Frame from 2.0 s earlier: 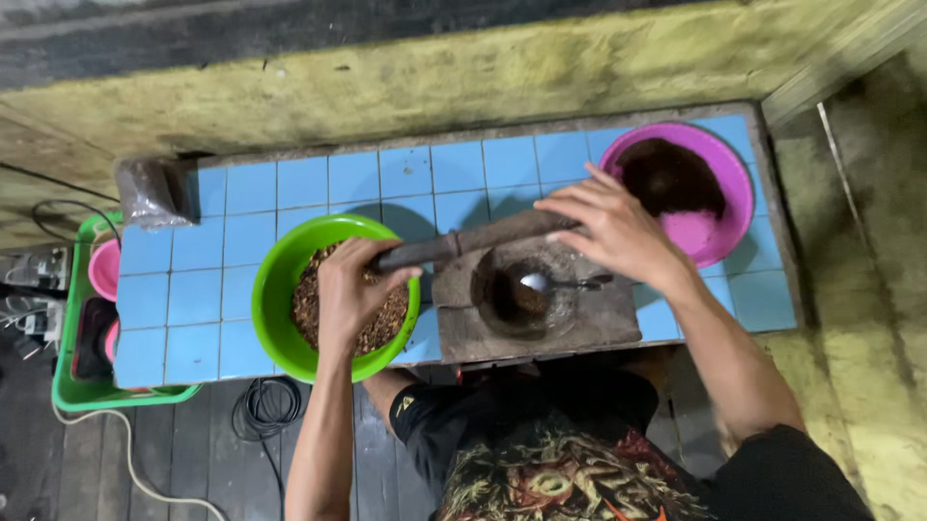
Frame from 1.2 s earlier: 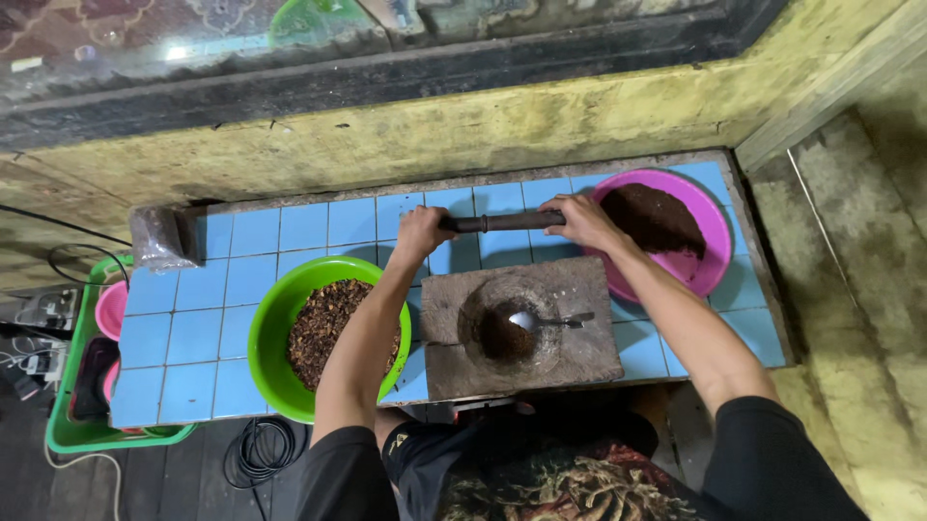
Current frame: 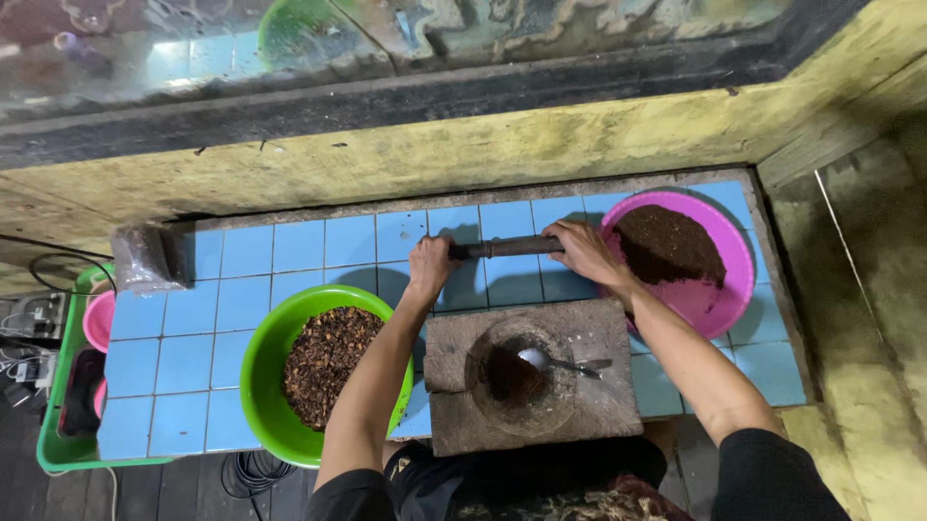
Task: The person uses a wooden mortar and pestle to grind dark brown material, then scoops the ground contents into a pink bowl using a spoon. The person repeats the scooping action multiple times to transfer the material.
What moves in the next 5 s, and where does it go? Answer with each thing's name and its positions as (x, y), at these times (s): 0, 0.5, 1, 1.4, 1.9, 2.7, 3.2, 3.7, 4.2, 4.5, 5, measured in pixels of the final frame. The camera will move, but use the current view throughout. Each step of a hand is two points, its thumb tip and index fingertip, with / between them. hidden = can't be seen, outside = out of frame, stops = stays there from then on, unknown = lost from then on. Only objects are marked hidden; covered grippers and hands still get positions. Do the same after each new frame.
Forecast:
dark wooden pestle: (505, 247) (504, 245) (535, 410) stops
wooden block mortar: (530, 376) (530, 376) (530, 376) (530, 376) (531, 376) (528, 362) (536, 355) (539, 361) (539, 361) (548, 359) (554, 358)
left hand: (456, 266)/(451, 249) (455, 270)/(448, 252) (450, 242)/(430, 199) (483, 319)/(469, 292) (482, 316)/(470, 317) (460, 356)/(453, 352) (478, 387)/(456, 398) (524, 286)/(515, 251) (511, 275)/(515, 253) (507, 278)/(510, 256) (507, 279)/(507, 257)
right hand: (551, 257)/(547, 239) (552, 257)/(547, 239) (569, 238)/(572, 211) (587, 317)/(584, 285) (623, 367)/(630, 328) (615, 323)/(630, 296) (579, 277)/(576, 229) (594, 296)/(598, 244) (579, 325)/(598, 280) (584, 319)/(598, 274) (586, 317)/(596, 271)

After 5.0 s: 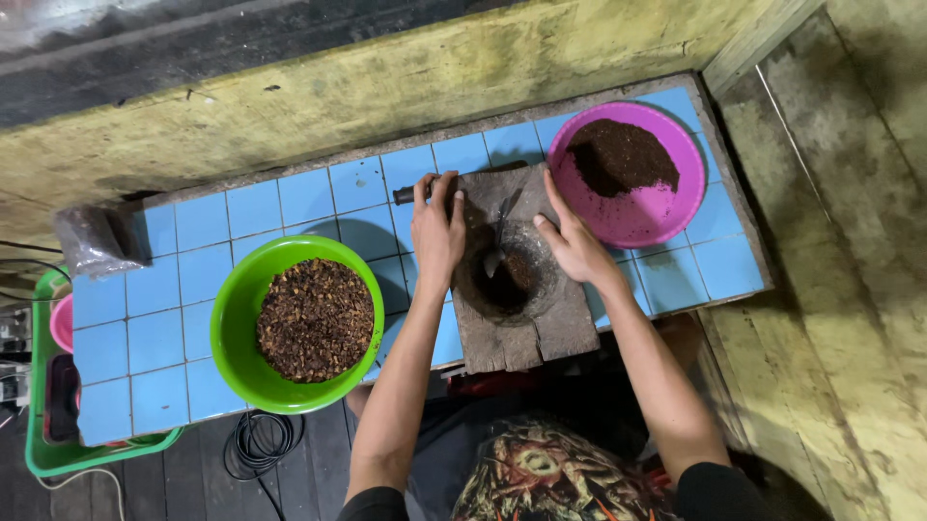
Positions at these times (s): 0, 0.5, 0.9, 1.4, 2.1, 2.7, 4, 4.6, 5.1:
left hand: (458, 195)/(456, 174) (459, 193)/(457, 173) (457, 194)/(455, 174) (456, 195)/(456, 174) (457, 194)/(456, 170) (460, 196)/(456, 172) (476, 182)/(457, 144) (608, 100)/(589, 94) (605, 138)/(576, 128)
right hand: (539, 220)/(543, 173) (532, 223)/(544, 170) (528, 218)/(539, 164) (533, 224)/(542, 172) (534, 217)/(533, 175) (537, 219)/(556, 176) (543, 214)/(557, 181) (706, 172)/(700, 156) (695, 202)/(712, 179)

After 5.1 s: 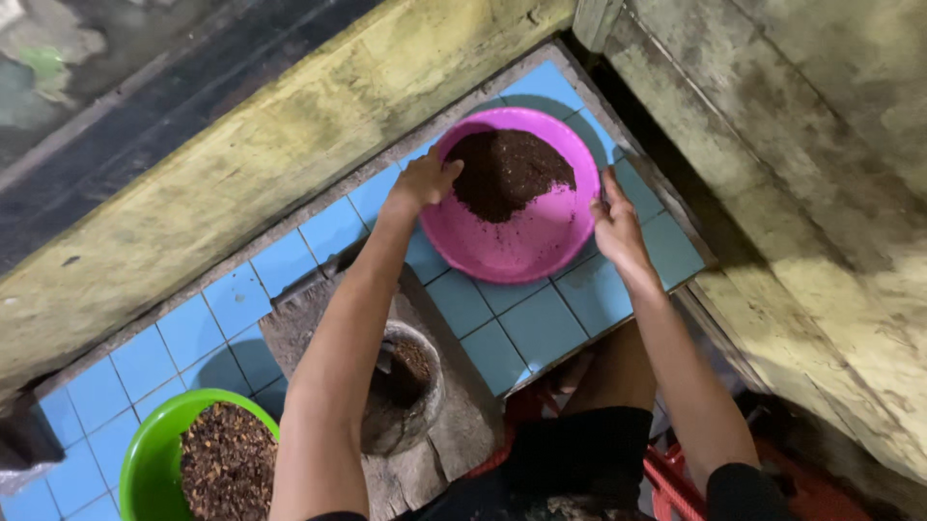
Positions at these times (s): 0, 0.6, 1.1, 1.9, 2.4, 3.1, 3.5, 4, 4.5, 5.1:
wooden block mortar: (388, 384) (388, 384) (388, 384) (388, 384) (388, 384) (385, 382) (388, 378) (422, 363) (429, 358) (409, 362)
pink plastic bowl: (508, 194) (526, 219) (554, 279) (553, 270) stops
left hand: (469, 164)/(442, 155) (449, 202)/(442, 199) (478, 261)/(464, 253) (538, 209)/(526, 183) (496, 208)/(495, 149) (289, 343)/(244, 311) (289, 335)/(245, 309) (334, 320)/(266, 294) (299, 303)/(291, 278) (288, 314)/(272, 290)
right hand: (593, 201)/(605, 167) (610, 223)/(614, 183) (640, 283)/(643, 247) (612, 337)/(639, 313) (623, 332)/(653, 309) (440, 359)/(449, 310) (439, 367)/(456, 305) (471, 330)/(474, 283) (471, 330)/(463, 283) (479, 334)/(470, 296)

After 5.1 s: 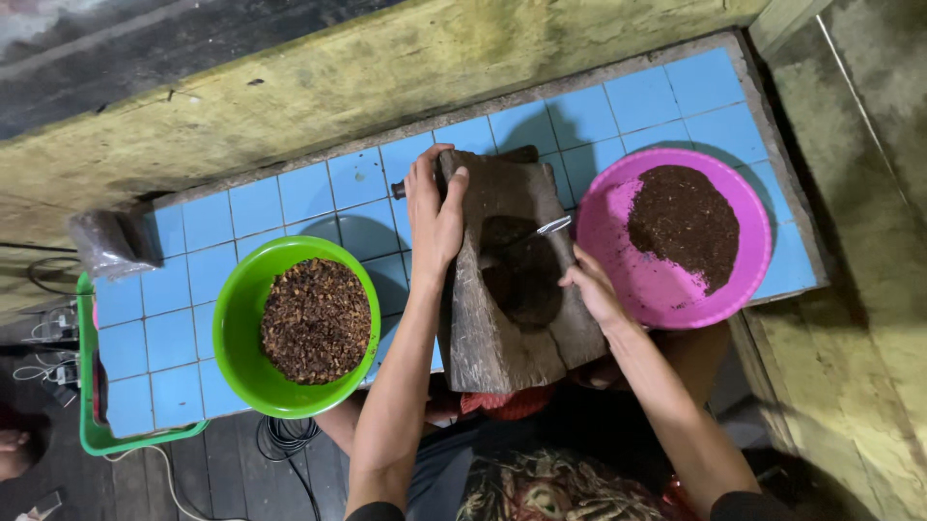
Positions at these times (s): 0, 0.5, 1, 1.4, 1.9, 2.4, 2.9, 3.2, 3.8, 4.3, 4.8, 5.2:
wooden block mortar: (519, 272) (532, 267) (525, 268) (529, 267) (535, 266) (539, 266) (532, 267) (529, 267) (526, 266) (527, 266) (531, 264) (537, 263)
metal spoon: (536, 233) (536, 233) (548, 232) (556, 253) (572, 258) (578, 256) (575, 267) (556, 241) (562, 245) (559, 285) (558, 251) (575, 251)
left hand: (462, 174)/(450, 151) (477, 162)/(466, 142) (460, 169)/(452, 148) (475, 163)/(462, 142) (491, 166)/(470, 143) (495, 166)/(475, 141) (486, 166)/(466, 142) (482, 168)/(462, 144) (474, 169)/(456, 146) (481, 170)/(462, 143) (487, 167)/(467, 141) (495, 166)/(474, 140)
right hand: (571, 280)/(569, 245) (568, 243)/(584, 216) (560, 232)/(551, 218) (565, 263)/(553, 258) (576, 273)/(566, 266) (583, 272)/(573, 268) (584, 277)/(575, 275) (569, 253)/(559, 245) (593, 256)/(583, 250) (593, 278)/(582, 279) (560, 250)/(570, 255) (577, 235)/(591, 265)

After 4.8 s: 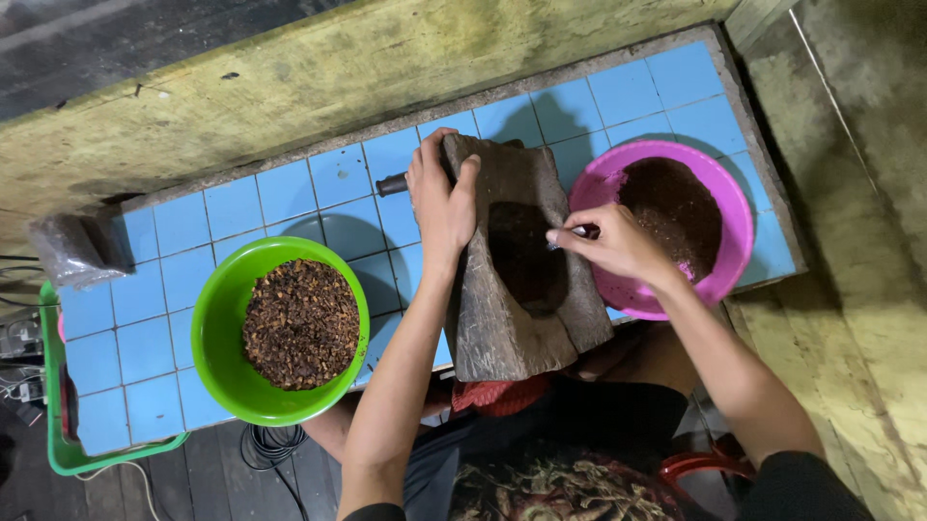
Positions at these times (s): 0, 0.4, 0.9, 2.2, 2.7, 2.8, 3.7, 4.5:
metal spoon: (553, 245) (564, 247) (573, 242) (667, 230) (559, 258) (552, 259) (556, 249) (561, 239)
left hand: (475, 162)/(453, 135) (483, 161)/(460, 134) (490, 159)/(467, 131) (456, 169)/(436, 141) (452, 167)/(432, 138) (447, 166)/(430, 139) (465, 165)/(445, 136) (476, 164)/(454, 136)
right hand: (549, 244)/(559, 249) (565, 229)/(580, 259) (589, 224)/(588, 251) (710, 246)/(701, 253) (582, 258)/(595, 270) (580, 249)/(595, 263) (583, 238)/(597, 249) (572, 245)/(583, 259)

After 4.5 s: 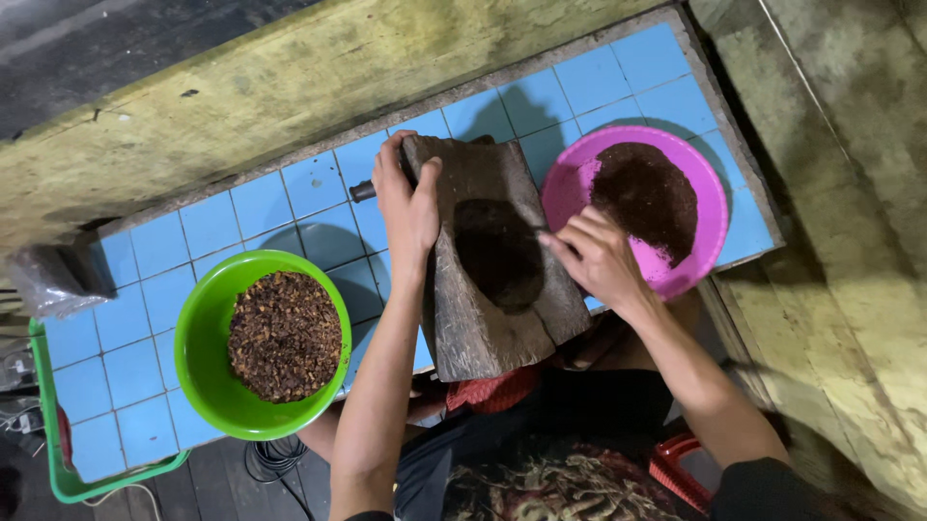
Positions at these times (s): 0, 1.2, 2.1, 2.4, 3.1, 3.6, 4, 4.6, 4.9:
metal spoon: (533, 232) (631, 231) (554, 285) (524, 268) (530, 241) (538, 270) (524, 251) (519, 234) (535, 252)
left hand: (438, 164)/(413, 137) (426, 163)/(403, 135) (420, 168)/(399, 141) (420, 169)/(398, 142) (424, 166)/(402, 139) (435, 163)/(411, 135) stops
right hand: (544, 236)/(557, 250) (671, 217)/(669, 232) (588, 288)/(598, 301) (536, 272)/(553, 284) (522, 256)/(531, 262) (545, 284)/(548, 284) (532, 260)/(522, 255) (554, 250)/(542, 242) (558, 267)/(545, 259)

